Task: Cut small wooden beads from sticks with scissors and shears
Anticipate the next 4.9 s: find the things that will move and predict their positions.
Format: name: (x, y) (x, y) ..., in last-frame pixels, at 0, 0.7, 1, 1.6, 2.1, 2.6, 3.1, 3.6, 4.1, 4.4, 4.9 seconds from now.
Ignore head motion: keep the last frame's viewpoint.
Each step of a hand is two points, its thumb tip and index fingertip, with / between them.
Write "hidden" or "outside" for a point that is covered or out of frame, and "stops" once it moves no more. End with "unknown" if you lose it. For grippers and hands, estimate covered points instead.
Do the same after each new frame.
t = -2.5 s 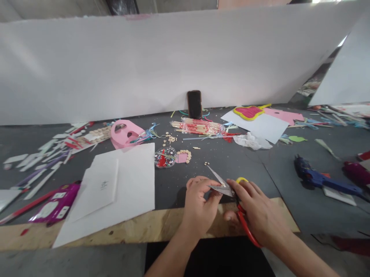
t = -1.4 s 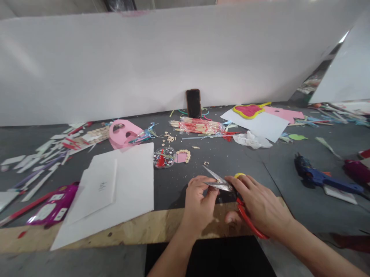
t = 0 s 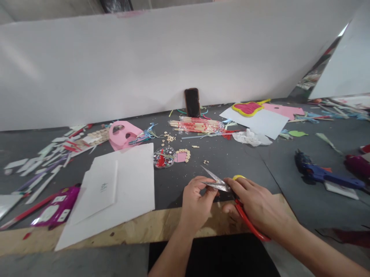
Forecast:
scissors with red and yellow handles: (232, 192) (232, 191) (233, 193) (232, 190) (232, 193) (232, 191) (233, 192) (235, 191) (234, 190) (232, 185) (233, 174)
left hand: (214, 185)/(220, 190) (214, 186)/(221, 192) (216, 185)/(220, 196) (213, 184)/(218, 191) (217, 187)/(220, 194) (215, 182)/(219, 188) (215, 182)/(218, 190) (216, 182)/(219, 186) (216, 182)/(222, 188) (214, 181)/(219, 186) (215, 175)/(219, 186)
right hand: (226, 196)/(225, 183) (226, 205)/(224, 180) (227, 197)/(228, 190) (225, 201)/(226, 182) (226, 196)/(228, 189) (225, 201)/(223, 181) (226, 210)/(221, 185) (228, 211)/(223, 184) (227, 199)/(224, 180) (226, 189)/(226, 176) (228, 176)/(227, 164)

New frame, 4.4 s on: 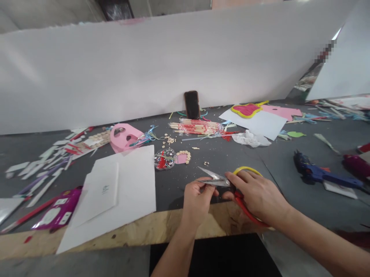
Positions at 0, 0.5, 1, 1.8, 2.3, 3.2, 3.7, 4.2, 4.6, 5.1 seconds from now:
scissors with red and yellow handles: (232, 185) (233, 175) (245, 164) (249, 166) (249, 166) (245, 161) (241, 173) (247, 162) (253, 153) (253, 153)
short wooden stick: (214, 183) (216, 180) (208, 172) (185, 158) (186, 158) (237, 187) (246, 181) (237, 186) (198, 158) (189, 155)
left hand: (214, 181)/(220, 187) (215, 176)/(220, 187) (206, 171)/(209, 176) (185, 159)/(188, 159) (186, 159)/(189, 159) (239, 186)/(241, 191) (252, 181)/(249, 184) (239, 185)/(241, 190) (199, 158)/(199, 158) (189, 156)/(190, 154)
right hand: (226, 190)/(226, 176) (228, 177)/(227, 165) (248, 167)/(241, 150) (234, 155)/(232, 151) (234, 154)/(233, 149) (246, 166)/(247, 156) (240, 175)/(237, 163) (250, 163)/(250, 153) (238, 158)/(238, 156) (219, 156)/(220, 152)

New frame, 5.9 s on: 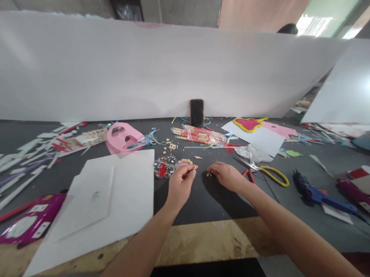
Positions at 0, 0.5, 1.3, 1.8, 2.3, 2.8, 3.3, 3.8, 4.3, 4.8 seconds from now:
scissors with red and yellow handles: (256, 168) (256, 168) (252, 172) (252, 171) (257, 176) (235, 187) (209, 183) (205, 185) (225, 192) (254, 197)
short wooden stick: (196, 167) (196, 167) (198, 170) (198, 171) (234, 206) (230, 198) (194, 193) (189, 196) (213, 202) (244, 216)
left hand: (195, 170)/(197, 167) (196, 170)/(198, 168) (198, 172)/(199, 170) (199, 173)/(199, 171) (234, 204)/(237, 209) (233, 199)/(234, 202) (201, 193)/(198, 194) (196, 196)/(193, 197) (216, 203)/(217, 203) (240, 212)/(244, 214)
right hand: (208, 174)/(208, 170) (208, 172)/(207, 167) (258, 174)/(255, 169) (257, 173)/(259, 168) (279, 179)/(270, 170) (242, 199)/(239, 183) (270, 193)/(269, 177) (274, 190)/(265, 186) (252, 210)/(248, 196) (243, 216)/(260, 184)

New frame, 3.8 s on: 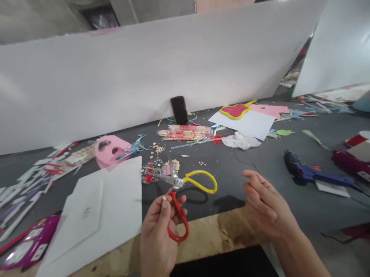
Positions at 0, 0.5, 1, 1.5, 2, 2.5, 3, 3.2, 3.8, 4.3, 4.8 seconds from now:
scissors with red and yellow handles: (179, 185) (200, 188) (230, 188) (211, 210) (208, 211) (209, 218) (211, 218) (213, 220) (228, 226) (245, 214) (218, 213)
short wooden stick: (164, 199) (190, 200) (213, 211) (187, 194) (187, 199) (191, 204) (190, 205) (191, 206) (202, 212) (192, 203) (186, 193)
left hand: (170, 198)/(171, 198) (191, 201)/(195, 200) (207, 208)/(215, 208) (187, 196)/(190, 193) (187, 201)/(192, 198) (188, 202)/(194, 203) (189, 204)/(194, 213) (191, 207)/(195, 216) (200, 211)/(205, 219) (191, 203)/(195, 202) (184, 195)/(189, 198)
right hand: (250, 177)/(243, 174) (229, 202)/(227, 188) (223, 209)/(237, 173) (219, 228)/(209, 198) (216, 230)/(203, 199) (218, 235)/(204, 205) (224, 230)/(207, 207) (227, 230)/(209, 209) (242, 235)/(223, 212) (234, 232)/(237, 194) (217, 245)/(213, 202)

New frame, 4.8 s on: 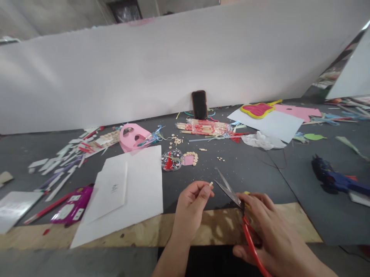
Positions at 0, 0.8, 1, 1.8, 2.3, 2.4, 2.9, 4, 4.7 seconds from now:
scissors with red and yellow handles: (242, 208) (238, 211) (238, 212) (239, 206) (238, 204) (240, 204) (236, 204) (235, 203) (238, 205)
short wooden stick: (211, 184) (217, 193) (218, 192) (221, 184) (220, 183) (221, 181) (219, 179) (217, 186) (218, 186)
left hand: (209, 185)/(213, 189) (216, 192)/(219, 197) (216, 191)/(219, 198) (217, 187)/(217, 182) (217, 189)/(217, 184) (218, 190)/(216, 181) (215, 181)/(217, 181) (212, 185)/(214, 189) (215, 186)/(215, 191)
right hand: (238, 238)/(237, 196) (235, 233)/(228, 199) (235, 232)/(228, 201) (236, 218)/(229, 194) (235, 219)/(230, 194) (236, 214)/(229, 191) (235, 213)/(224, 193) (231, 223)/(234, 196) (234, 213)/(236, 205)

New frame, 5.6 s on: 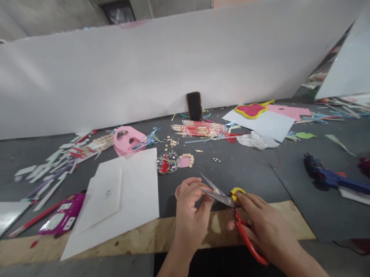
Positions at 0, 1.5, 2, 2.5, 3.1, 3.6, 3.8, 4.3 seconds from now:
scissors with red and yellow handles: (234, 205) (234, 201) (236, 206) (233, 203) (231, 196) (242, 184) (245, 188) (231, 191)
short wooden stick: (213, 193) (212, 190) (216, 190) (213, 193) (212, 182) (220, 170) (223, 174) (212, 180)
left hand: (211, 191)/(215, 196) (208, 189)/(215, 193) (211, 191)/(215, 194) (210, 191)/(216, 194) (209, 181)/(216, 186) (218, 172)/(223, 174) (221, 173)/(226, 175) (211, 180)/(217, 182)
right hand: (232, 215)/(231, 198) (230, 216)/(234, 196) (233, 211)/(236, 204) (233, 218)/(233, 197) (228, 201)/(229, 194) (238, 189)/(242, 184) (241, 191)/(241, 173) (232, 203)/(229, 177)

